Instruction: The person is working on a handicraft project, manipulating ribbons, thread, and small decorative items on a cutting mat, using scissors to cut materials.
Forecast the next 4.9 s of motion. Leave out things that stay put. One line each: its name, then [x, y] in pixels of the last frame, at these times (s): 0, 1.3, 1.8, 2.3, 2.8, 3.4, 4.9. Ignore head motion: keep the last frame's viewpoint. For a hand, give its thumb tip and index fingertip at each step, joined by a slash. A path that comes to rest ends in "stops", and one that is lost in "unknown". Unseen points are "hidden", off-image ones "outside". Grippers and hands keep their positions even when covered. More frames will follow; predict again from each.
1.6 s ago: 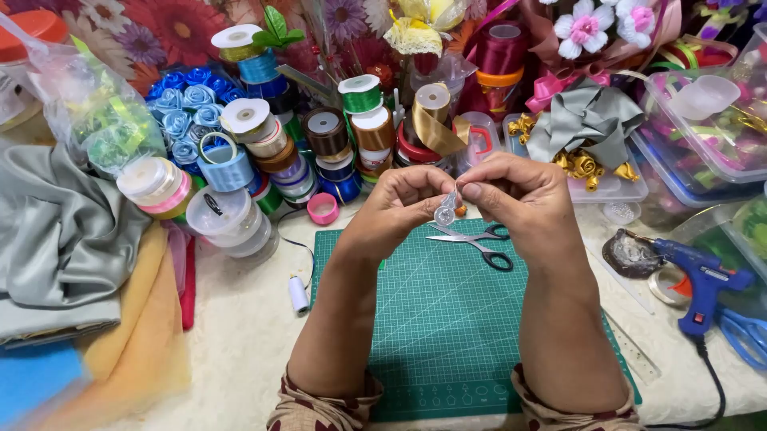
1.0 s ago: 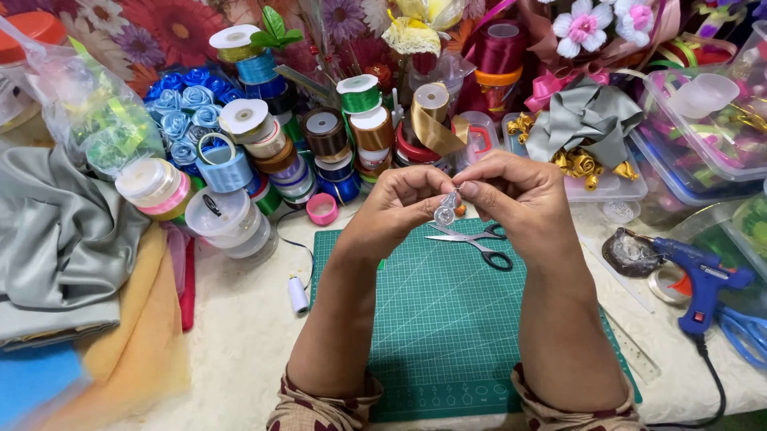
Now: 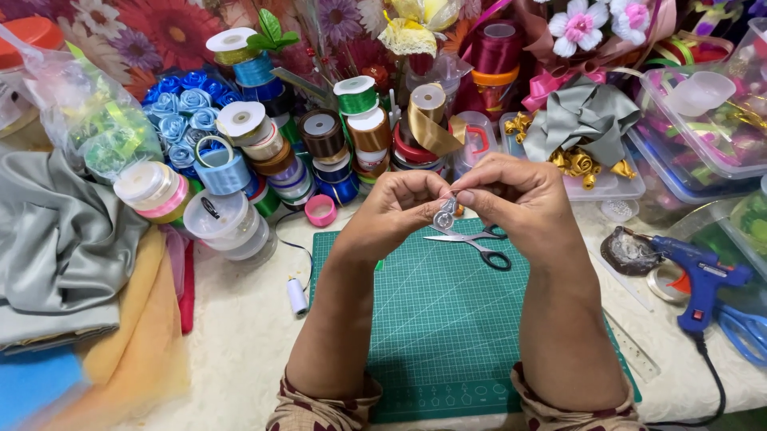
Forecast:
silver needle threader: [445, 217] [442, 197] [429, 180] [433, 178] [435, 180] [447, 176] [539, 169]
left hand: [458, 205]/[458, 206] [454, 190]/[462, 173] [434, 169]/[438, 152] [440, 169]/[444, 152] [442, 167]/[444, 152] [439, 162]/[441, 150] [443, 173]/[445, 160]
right hand: [455, 195]/[456, 187] [468, 173]/[461, 159] [444, 190]/[460, 153] [437, 175]/[434, 177] [438, 179]/[433, 180] [451, 180]/[453, 179] [549, 165]/[547, 159]

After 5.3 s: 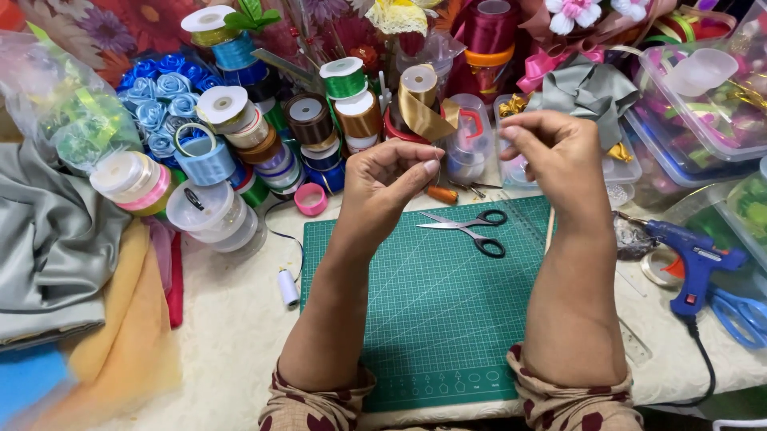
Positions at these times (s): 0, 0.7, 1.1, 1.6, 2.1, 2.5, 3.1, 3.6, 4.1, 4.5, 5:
length of white thread: hidden [442, 159] [446, 141] [455, 122] [452, 118] [458, 109] [460, 125] [457, 134] [436, 166] [443, 177] [484, 169]
sewing needle: [439, 159] [434, 156] [413, 152] hidden hidden hidden hidden hidden hidden hidden hidden
left hand: [442, 165]/[444, 150] [434, 163]/[436, 151] [409, 157]/[412, 155] [366, 142]/[365, 147] [326, 133]/[325, 140] [295, 123]/[296, 131] [208, 128]/[207, 143] [219, 130]/[208, 144] [442, 169]/[417, 126] [457, 179]/[442, 117] [476, 204]/[466, 126]
right hand: [508, 136]/[503, 126] [448, 173]/[448, 173] [502, 140]/[504, 142] [564, 112]/[556, 117] [588, 100]/[589, 106] [640, 96]/[644, 101] [702, 124]/[699, 130] [675, 127]/[669, 126] [435, 166]/[437, 147] [445, 177]/[447, 174] [504, 127]/[501, 132]

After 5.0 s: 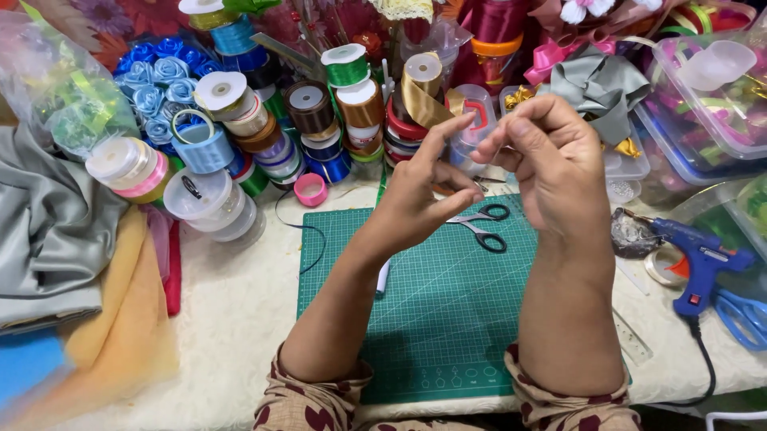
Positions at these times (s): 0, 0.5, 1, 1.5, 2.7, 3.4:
small white thread spool: [382, 278] [382, 278] [382, 278] [382, 278] [408, 272] [355, 199]
length of white thread: [491, 162] [520, 177] [523, 172] [516, 170] hidden hidden
left hand: [481, 198]/[474, 117] [492, 214]/[504, 159] [489, 220]/[505, 171] [463, 224]/[480, 184] [402, 271]/[415, 251] [335, 199]/[345, 181]
right hand: [513, 119]/[509, 124] [569, 101]/[573, 107] [605, 102]/[600, 115] [621, 107]/[620, 117] [737, 125]/[734, 132] outside

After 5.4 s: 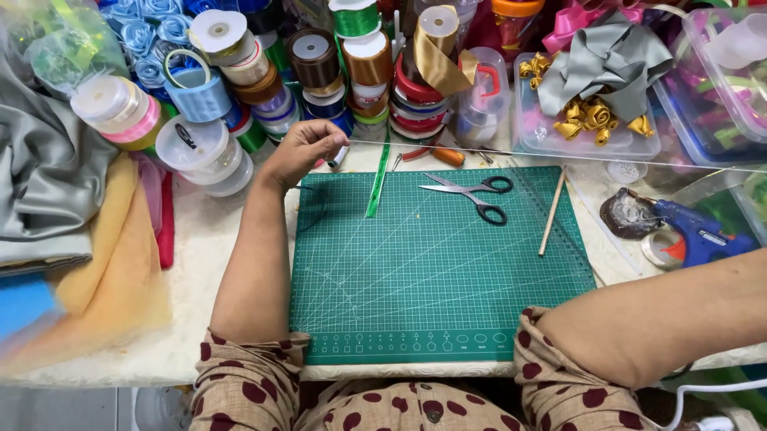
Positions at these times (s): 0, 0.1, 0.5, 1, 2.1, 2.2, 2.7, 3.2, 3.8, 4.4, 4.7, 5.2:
length of white thread: [539, 154] [539, 156] [537, 169] [500, 218] [406, 125] [409, 123] [425, 151] [431, 149] [392, 168] [424, 226] [420, 223] [416, 224]
sewing needle: hidden hidden hidden hidden [430, 115] [436, 112] [442, 132] [441, 137] hidden hidden hidden hidden
left hand: [347, 138]/[348, 145] [346, 138]/[347, 144] [342, 142]/[342, 148] [378, 134]/[377, 142] [379, 135]/[380, 141] [379, 137]/[379, 144] [392, 142]/[406, 136] [435, 157]/[440, 158] [396, 113]/[403, 119] [371, 105]/[376, 108] [351, 94]/[357, 96] [343, 88]/[351, 91]

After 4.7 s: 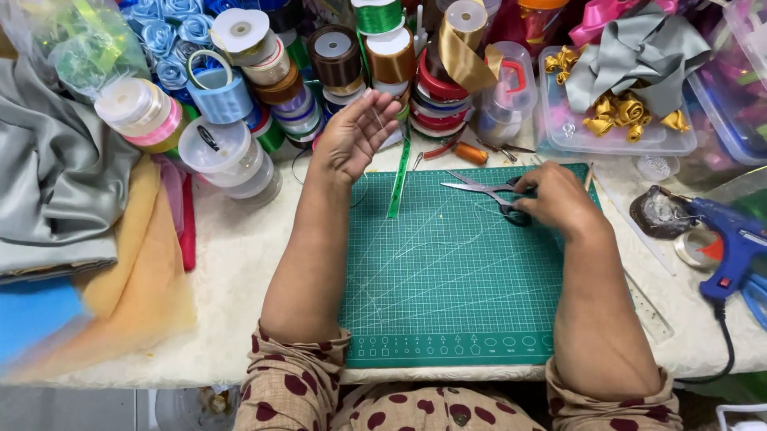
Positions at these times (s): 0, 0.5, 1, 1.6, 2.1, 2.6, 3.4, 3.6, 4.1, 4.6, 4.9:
black-handled scissors: [490, 190] [490, 190] [491, 192] [494, 188] [466, 172] [459, 175] [495, 174] [508, 192] [541, 194] stops
left hand: [374, 91]/[379, 93] [366, 85]/[374, 88] [372, 88]/[379, 90] [376, 89]/[384, 92] [398, 98]/[403, 102] [410, 107]/[413, 110] [406, 103]/[411, 106] [408, 100]/[414, 104] [434, 106]/[446, 108] [427, 99]/[437, 101] [426, 101]/[435, 104]
right hand: [520, 205]/[518, 193] [508, 202]/[510, 205] [519, 208]/[524, 189] [521, 214]/[534, 190] [487, 205]/[504, 188] [480, 203]/[502, 190] [517, 198]/[530, 187] [534, 209]/[537, 194] [449, 148]/[447, 142] [430, 137]/[426, 137] [422, 127]/[419, 134]

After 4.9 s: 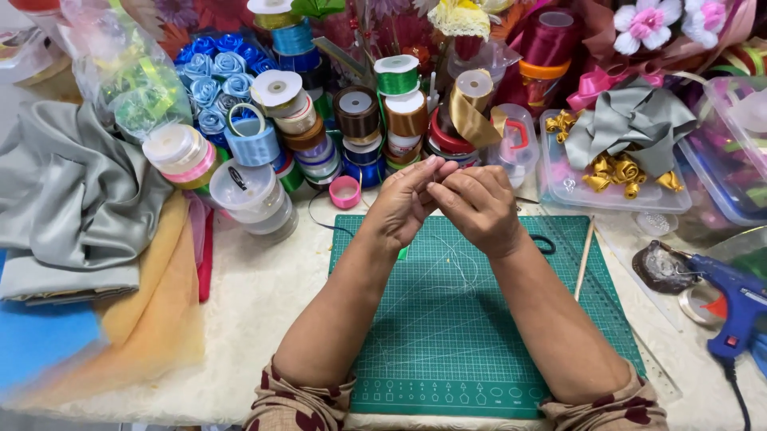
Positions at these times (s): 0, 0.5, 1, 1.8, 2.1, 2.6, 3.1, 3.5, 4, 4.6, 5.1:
left hand: [435, 156]/[443, 158] [458, 165]/[484, 189] [451, 166]/[464, 172] [453, 170]/[454, 174] [452, 170]/[453, 175] [449, 176]/[448, 177] [448, 184]/[447, 182] [450, 185]/[450, 183] [460, 187]/[465, 182] [461, 184]/[465, 178] [471, 200]/[477, 167]
right hand: [431, 180]/[429, 186] [494, 151]/[496, 153] [462, 170]/[467, 166] [453, 180]/[458, 175] [459, 176]/[457, 176] [454, 179]/[454, 182] [449, 182]/[450, 184] [451, 182]/[454, 183] [464, 182]/[472, 181] [467, 179]/[466, 177] [463, 177]/[459, 182]

